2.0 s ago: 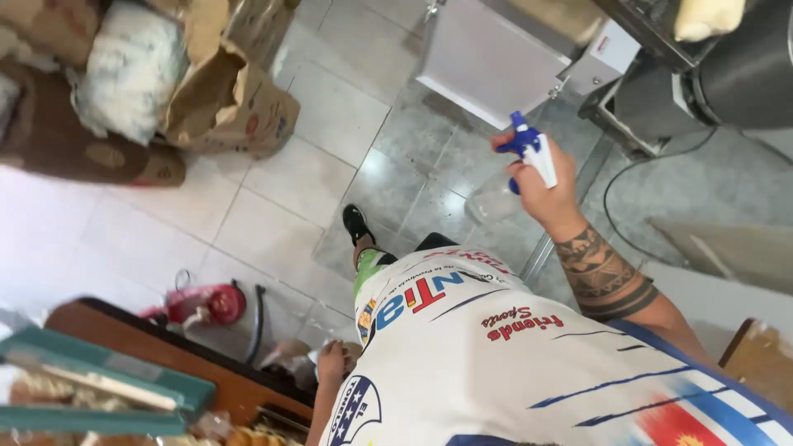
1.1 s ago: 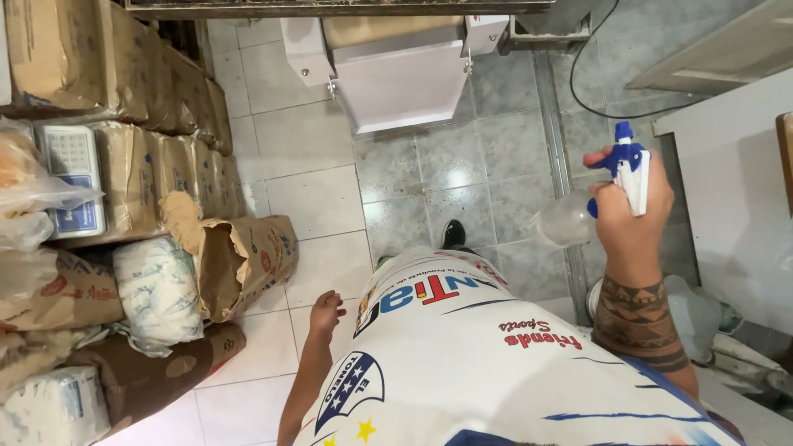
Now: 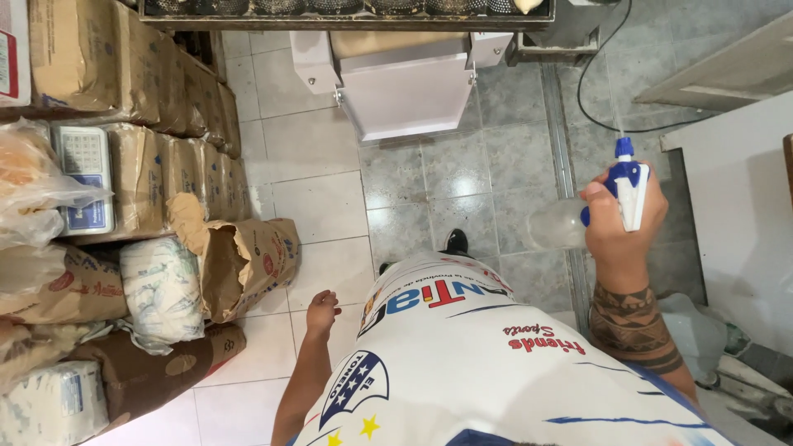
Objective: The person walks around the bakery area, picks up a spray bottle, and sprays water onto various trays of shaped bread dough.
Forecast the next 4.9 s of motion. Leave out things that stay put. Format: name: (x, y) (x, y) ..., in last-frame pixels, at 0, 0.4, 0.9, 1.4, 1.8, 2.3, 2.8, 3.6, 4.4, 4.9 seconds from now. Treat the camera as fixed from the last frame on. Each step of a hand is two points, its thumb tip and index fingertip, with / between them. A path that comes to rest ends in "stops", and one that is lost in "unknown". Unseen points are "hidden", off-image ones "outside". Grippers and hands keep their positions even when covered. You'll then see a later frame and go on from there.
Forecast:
clear spray bottle with blue and white trigger: (592, 206) (581, 196) (557, 202) (544, 203) (531, 206) (508, 204) (488, 207) (380, 231) (378, 116) (344, 134)
left hand: (332, 294)/(330, 293) (333, 293)/(333, 292) (331, 295)/(331, 293) (333, 297)/(333, 296) (334, 296)/(333, 296) (336, 301)/(332, 300) (332, 304)/(328, 303) (302, 325)/(300, 323) (292, 254)/(289, 254) (245, 192)/(244, 193)
right hand: (595, 190)/(598, 187) (580, 177)/(592, 161) (550, 178)/(561, 165) (531, 179)/(549, 162) (516, 180)/(536, 177) (492, 179)/(510, 177) (475, 180)/(492, 181) (354, 215)/(372, 206) (347, 117)/(369, 105) (319, 117)/(346, 125)

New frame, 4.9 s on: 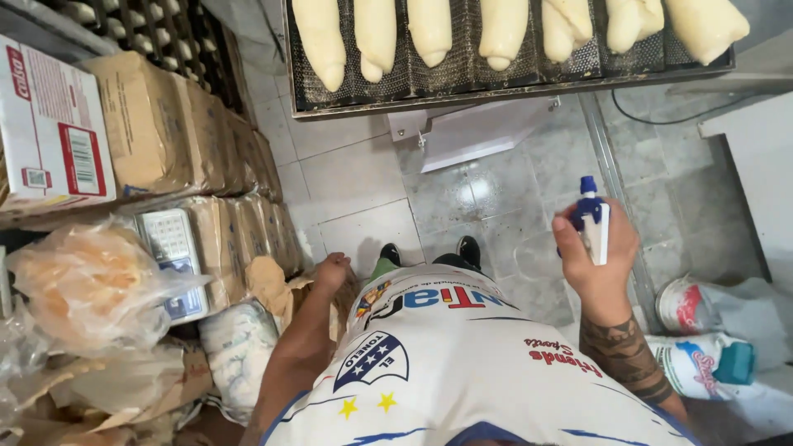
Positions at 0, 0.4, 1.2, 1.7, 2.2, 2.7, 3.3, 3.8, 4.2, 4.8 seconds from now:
clear spray bottle with blue and white trigger: (585, 229) (518, 249) (587, 283) (668, 276) (685, 202) (593, 122) (446, 75) (396, 18) outside outside
left hand: (347, 256)/(340, 255) (334, 248)/(331, 245) (339, 231)/(339, 228) (364, 229)/(359, 226) (381, 227)/(376, 225) (318, 219)/(319, 218) (261, 194)/(261, 194) (268, 186)/(267, 185) (205, 128)/(215, 123) (132, 111)/(142, 111)
right hand: (554, 215)/(573, 215) (498, 233)/(515, 232) (604, 251)/(602, 258) (686, 251)/(678, 254) (679, 178)/(673, 184) (611, 77)/(616, 76) (435, 44)/(447, 42) outside outside outside

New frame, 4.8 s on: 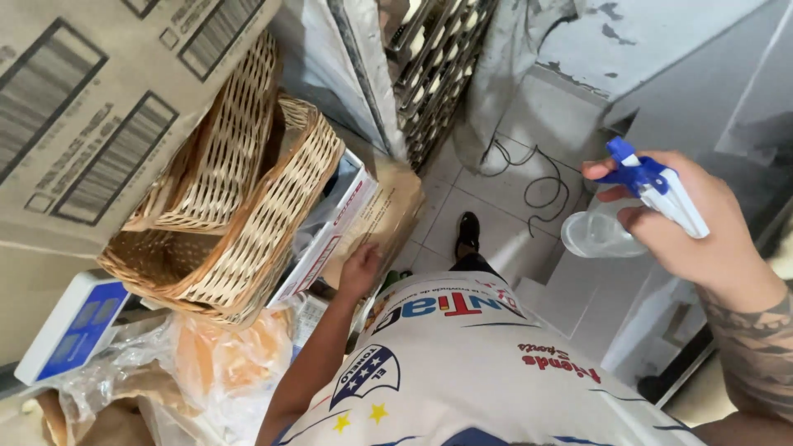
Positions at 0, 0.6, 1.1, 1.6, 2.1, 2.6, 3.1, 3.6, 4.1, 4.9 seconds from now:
clear spray bottle with blue and white trigger: (629, 208) (663, 65) (653, 12) outside outside outside (548, 39) (524, 51) (545, 35) outside
left hand: (375, 253)/(377, 243) (396, 219)/(391, 209) (383, 204)/(383, 206) (379, 206)/(382, 213) (377, 204)/(380, 212) (379, 195)/(382, 204) (382, 199)/(380, 205) (381, 204)/(379, 212) stops
right hand: (632, 219)/(617, 169) (660, 73)/(633, 51) (661, 15)/outside outside outside outside (540, 60)/(538, 41) (508, 65)/(505, 43) (524, 51)/(530, 35) outside

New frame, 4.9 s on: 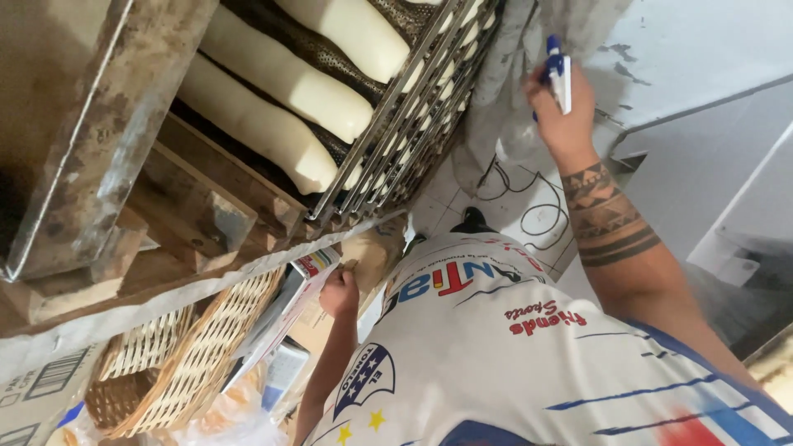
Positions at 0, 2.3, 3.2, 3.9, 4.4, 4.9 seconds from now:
clear spray bottle with blue and white trigger: (551, 87) hidden (422, 205) (507, 71) (502, 75) (499, 78)
left hand: (344, 271)/(349, 277) (377, 303)/(373, 303) (380, 300)/(377, 301) (381, 304)/(382, 303) (397, 316)/(394, 317) (397, 313)/(391, 313)

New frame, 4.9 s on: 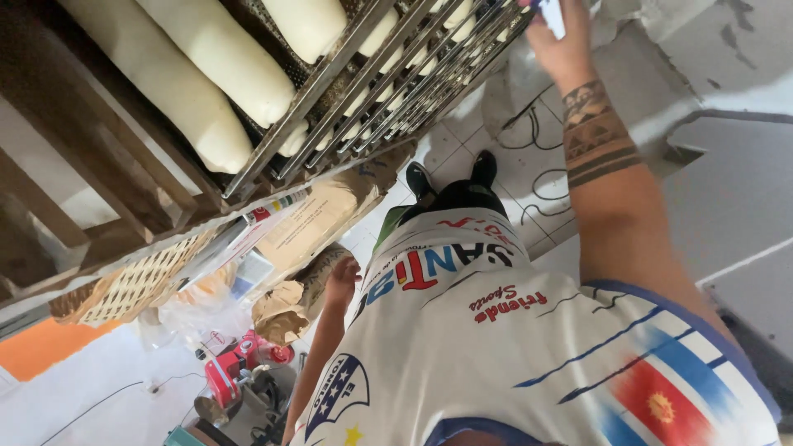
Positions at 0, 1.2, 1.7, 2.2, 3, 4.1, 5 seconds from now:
clear spray bottle with blue and white trigger: (535, 35) (517, 74) (501, 94) (475, 156) (407, 208) (456, 113) (419, 135)
left hand: (353, 262)/(351, 258) (356, 256)/(354, 254) (363, 255)/(360, 252) (375, 270)/(376, 268) (306, 267)/(303, 270) (290, 315)/(286, 321) (431, 280)/(435, 280)
right hand: (530, 16)/outside (514, 59)/(525, 46) (490, 105)/(486, 101) (469, 171)/(472, 164) (400, 221)/(411, 210) (461, 131)/(470, 125) (435, 161)/(434, 149)

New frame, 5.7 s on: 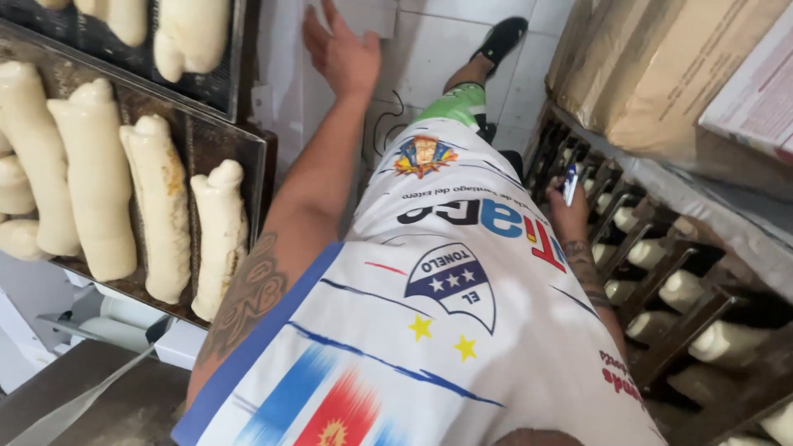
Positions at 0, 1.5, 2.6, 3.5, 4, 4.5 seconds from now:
clear spray bottle with blue and white trigger: (569, 183) (549, 157) (572, 181) (487, 275) (478, 291) hidden
left hand: (368, 34)/(323, 1) (307, 228)/(298, 223) (511, 143)/(516, 123) (532, 54)/(538, 36) (603, 72)/(603, 66) (612, 86)/(616, 71)
right hand: (550, 189)/(558, 180) (530, 167)/(539, 159) (549, 183)/(563, 176) (485, 264)/(496, 272) (487, 306)/(493, 308) unknown

